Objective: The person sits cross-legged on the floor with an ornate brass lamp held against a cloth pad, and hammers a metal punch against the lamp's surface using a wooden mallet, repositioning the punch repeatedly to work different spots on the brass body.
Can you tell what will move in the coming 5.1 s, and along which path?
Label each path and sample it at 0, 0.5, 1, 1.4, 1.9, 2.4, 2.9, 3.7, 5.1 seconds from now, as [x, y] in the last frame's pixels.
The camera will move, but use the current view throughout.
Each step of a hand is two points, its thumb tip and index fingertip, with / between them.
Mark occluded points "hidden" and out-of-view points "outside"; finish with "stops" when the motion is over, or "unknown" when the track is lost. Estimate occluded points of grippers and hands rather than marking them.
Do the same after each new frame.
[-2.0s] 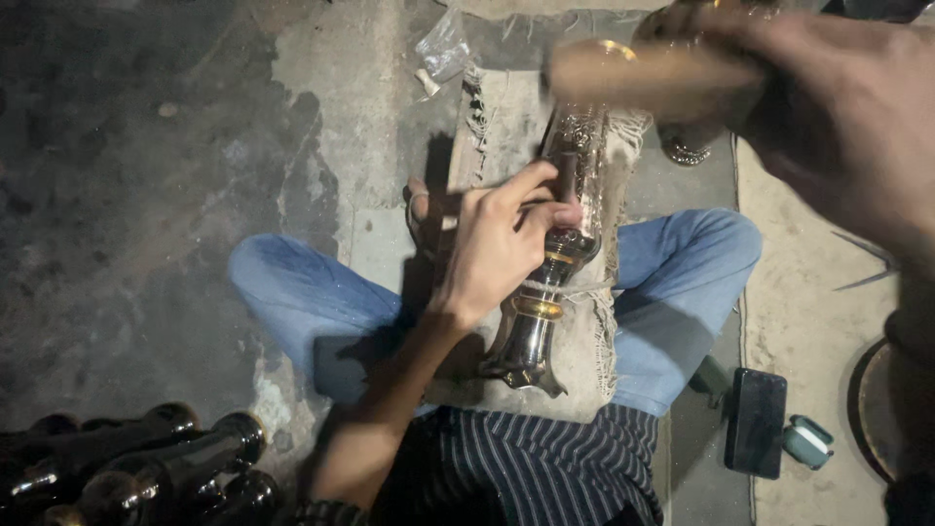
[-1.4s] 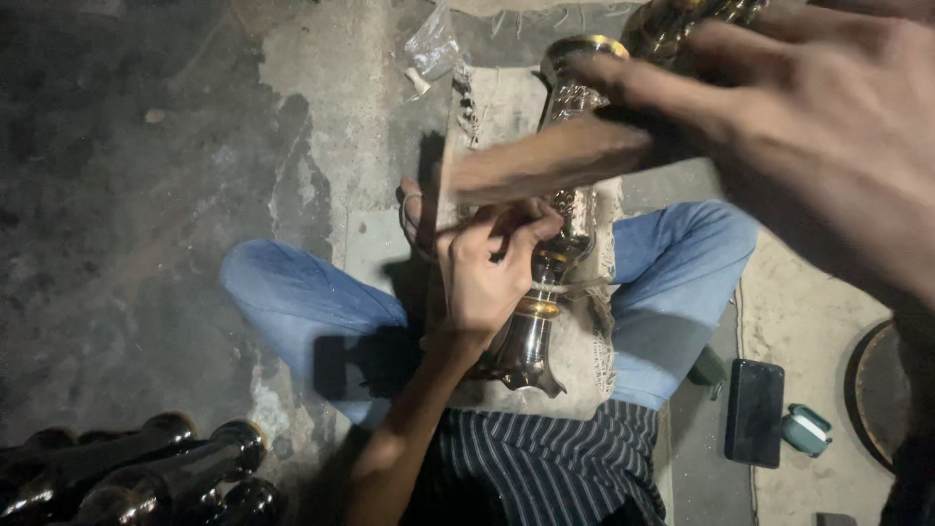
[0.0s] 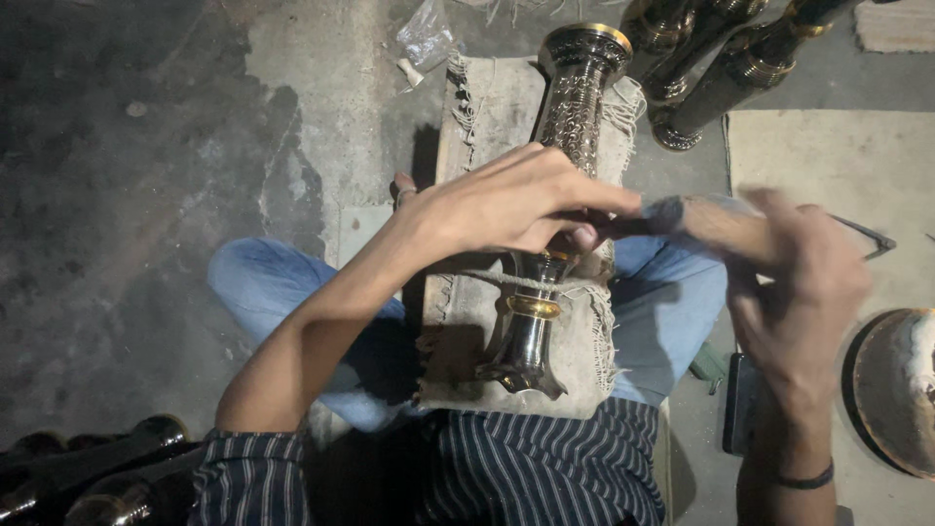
metal punch: [619, 228] [612, 206] [574, 174] [541, 180] [510, 189] [481, 177] [588, 184] [610, 201] [457, 286]
wooden mallet stick: [730, 234] [804, 184] [701, 53] [611, 68] [486, 94] [683, 214] [702, 238] [837, 195] [508, 445]
left hand: [587, 242]/[641, 208] [578, 223]/[617, 197] [552, 200]/[568, 167] [539, 200]/[542, 196] [528, 210]/[523, 201] [514, 204]/[506, 185] [566, 204]/[589, 171] [576, 218]/[610, 195] [488, 299]/[474, 282]
right hand: [728, 243]/[800, 198] [720, 208]/[772, 117] [732, 147]/[705, 75] [667, 121]/[645, 12] [647, 84]/[562, 52] [657, 246]/[678, 184] [644, 255]/[670, 229] [767, 221]/[890, 129] [553, 430]/[539, 382]

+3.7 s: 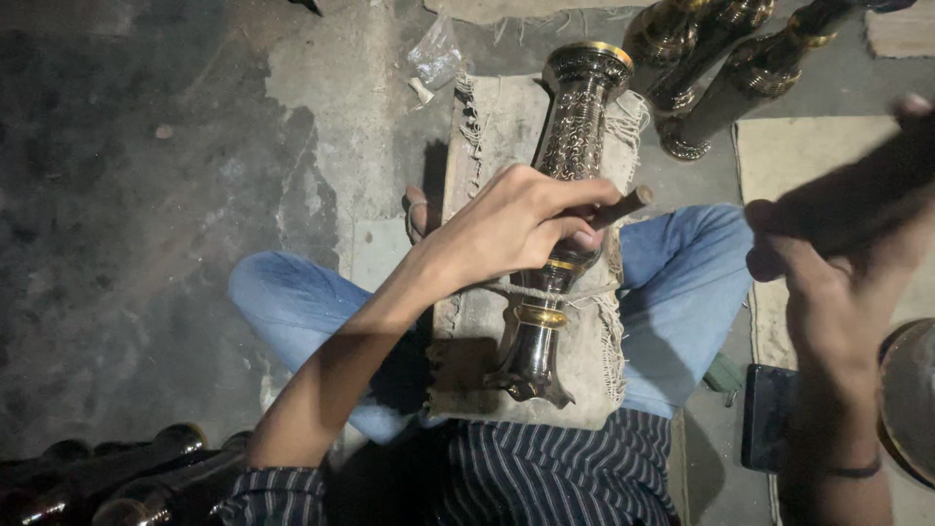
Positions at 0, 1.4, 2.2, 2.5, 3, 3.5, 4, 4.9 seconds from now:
metal punch: [617, 210] [466, 295] [647, 214] [654, 240] [652, 251] [660, 240] [658, 246] [657, 259]
wooden mallet stick: [847, 202] [518, 455] [694, 329] [676, 301] [706, 281] [729, 271] [762, 272] [674, 309]
left hand: [583, 228]/[616, 205] [497, 308]/[483, 292] [608, 241]/[653, 198] [625, 265]/[691, 213] [606, 267]/[659, 246] [616, 252]/[676, 217] [612, 252]/[674, 224] [617, 263]/[674, 253]
right hand: [777, 229]/[899, 135] [564, 441]/[549, 392] [638, 320]/[665, 302] [626, 312]/[650, 291] [655, 305]/[692, 274] [682, 297]/[724, 263] [667, 299]/[706, 267] [625, 320]/[680, 279]

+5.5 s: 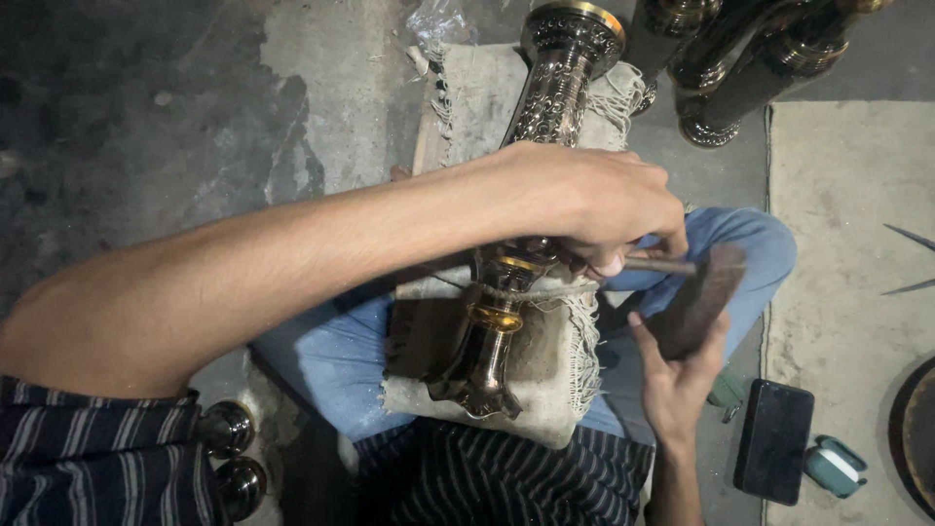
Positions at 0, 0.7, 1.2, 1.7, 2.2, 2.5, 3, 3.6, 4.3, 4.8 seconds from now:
metal punch: [650, 264] [661, 246] [663, 229] [666, 229] [672, 241] [670, 254] [666, 246] [674, 242] [663, 226] [639, 228]
wooden mallet stick: [697, 307] [788, 283] [855, 277] [870, 292] [823, 279] [735, 298] [710, 317] [809, 298] [777, 255] [871, 227]
left hand: [601, 268]/[676, 250] [611, 249]/[692, 221] [572, 237]/[665, 195] [590, 253]/[693, 189] [607, 238]/[697, 204] [610, 251]/[683, 236] [624, 259]/[701, 232] [626, 260]/[704, 219] [579, 224]/[679, 188] [543, 236]/[626, 211]
right hand: [649, 322]/[720, 285] [701, 312]/[770, 262] [763, 279]/[877, 216] [763, 314]/[817, 262] [710, 303]/[785, 268] [686, 320]/[767, 278] [649, 326]/[709, 296] [694, 306]/[777, 274] [749, 296]/[823, 231] [769, 304]/[819, 217]

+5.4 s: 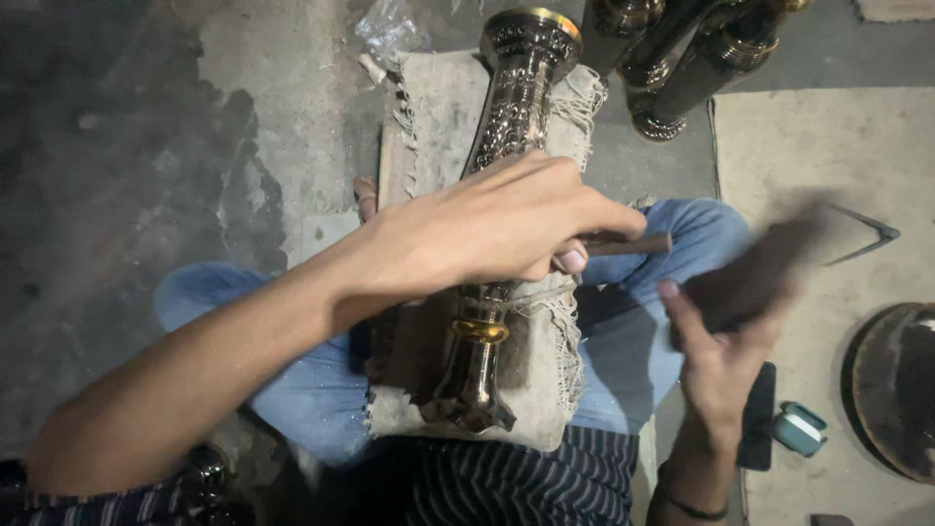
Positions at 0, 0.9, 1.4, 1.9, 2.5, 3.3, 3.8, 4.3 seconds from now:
metal punch: [622, 245] [606, 182] [640, 238] [636, 235] [586, 208] [627, 224] [631, 250] [640, 237]
wooden mallet stick: [752, 281] [707, 310] [721, 255] [756, 251] [719, 194] [725, 224] [715, 282] [795, 286]
left hand: [556, 250]/[639, 233] [583, 235]/[621, 165] [594, 263]/[666, 213] [577, 246]/[644, 221] [515, 246]/[587, 191] [551, 238]/[623, 198] [573, 251]/[642, 238] [584, 243]/[658, 219]
right hand: [680, 288]/[791, 238] [641, 316]/[700, 289] [670, 278]/[717, 257] [685, 273]/[753, 232] [729, 252]/[769, 133] [719, 270]/[767, 200] [675, 306]/[719, 280] [726, 284]/[841, 245]

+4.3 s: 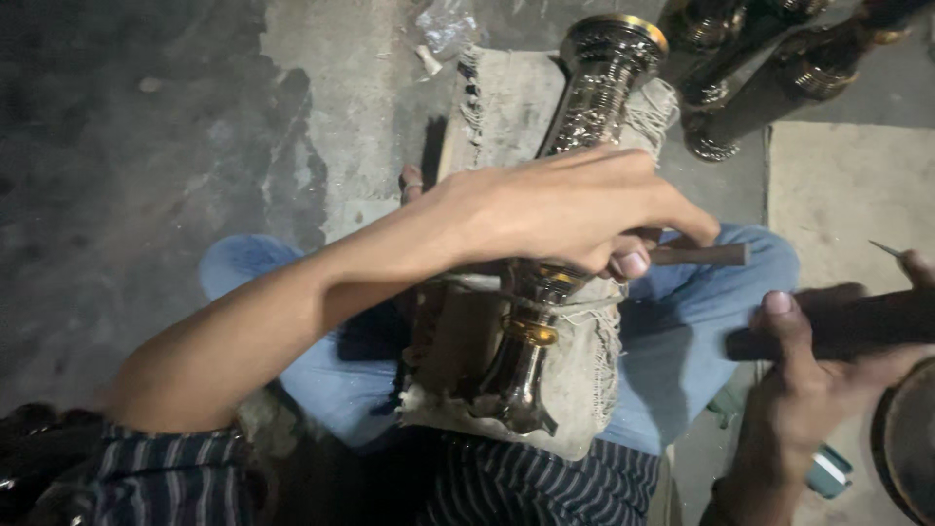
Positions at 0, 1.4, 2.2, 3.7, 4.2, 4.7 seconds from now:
metal punch: [690, 256] [617, 221] [670, 256] [649, 220] [604, 213] [637, 218]
wooden mallet stick: [840, 324] [733, 193] [879, 283] [882, 167] [730, 174] [820, 176]
left hand: [630, 256]/[711, 240] [584, 241]/[615, 203] [621, 259]/[687, 241] [588, 222]/[653, 204] [585, 232]/[585, 219] [583, 228]/[621, 214]
right hand: [766, 314]/[893, 288] [795, 242]/[792, 159] [770, 315]/[899, 249] [792, 263]/[824, 151] [821, 208]/[808, 110] [765, 246]/[840, 107]

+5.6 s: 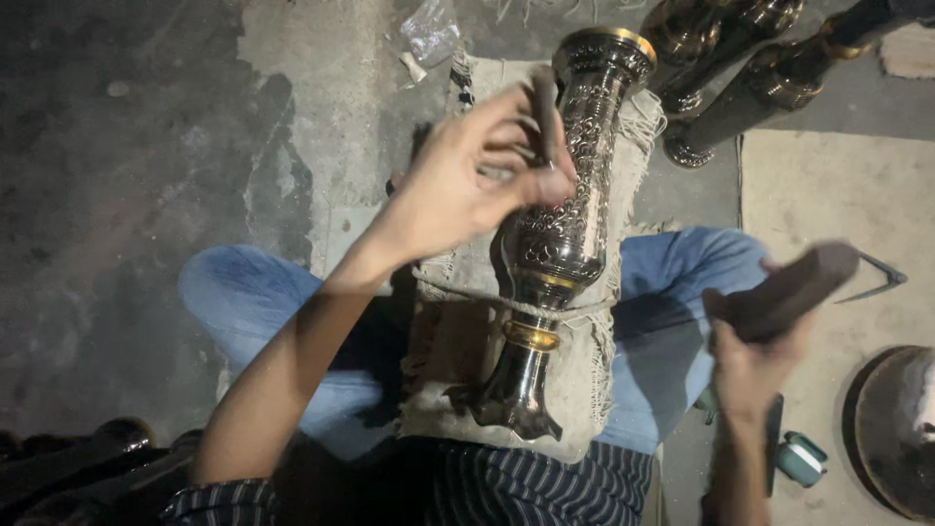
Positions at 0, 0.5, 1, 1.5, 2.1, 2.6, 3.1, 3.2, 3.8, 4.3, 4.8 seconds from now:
metal punch: [548, 124] [641, 224] [626, 229] [567, 212] [618, 211] [620, 226] [510, 183] [513, 181] [528, 203] [515, 203] [502, 206]
wooden mallet stick: [785, 295] [762, 245] [755, 232] [692, 110] [772, 139] [777, 196] [692, 235] [691, 224] [566, 137] [525, 114] [531, 106]
left hand: [569, 183]/[567, 146] [597, 244]/[650, 209] [574, 240]/[596, 239] [547, 225]/[560, 208] [576, 233]/[610, 224] [570, 236]/[627, 211] [542, 225]/[534, 200] [543, 220]/[532, 204] [545, 221]/[543, 216] [540, 226]/[538, 219] [535, 228]/[525, 221]
right hand: [712, 313]/[770, 271] [685, 283]/[708, 273] [782, 283]/[838, 204] [756, 175]/[745, 76] [725, 239]/[765, 164] [764, 264]/[796, 203] [656, 289]/[695, 260] [657, 283]/[694, 255] [697, 122]/[629, 56] [681, 106]/[601, 39] [671, 119]/[587, 30]

